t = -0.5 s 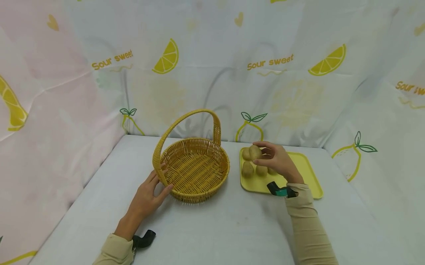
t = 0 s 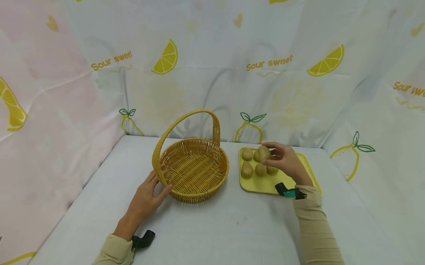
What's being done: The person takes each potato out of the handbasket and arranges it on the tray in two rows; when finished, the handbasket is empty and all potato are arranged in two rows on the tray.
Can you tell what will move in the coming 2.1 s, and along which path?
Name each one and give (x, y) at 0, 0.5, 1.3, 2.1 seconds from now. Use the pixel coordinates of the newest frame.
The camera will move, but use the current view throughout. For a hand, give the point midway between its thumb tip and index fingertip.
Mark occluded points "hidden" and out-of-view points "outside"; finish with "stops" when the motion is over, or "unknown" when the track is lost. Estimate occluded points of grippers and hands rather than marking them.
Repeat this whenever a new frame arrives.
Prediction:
small brown potato: (264, 154) (272, 156) (282, 159) (284, 166)
right hand: (259, 154) (268, 156) (278, 157) (280, 164)

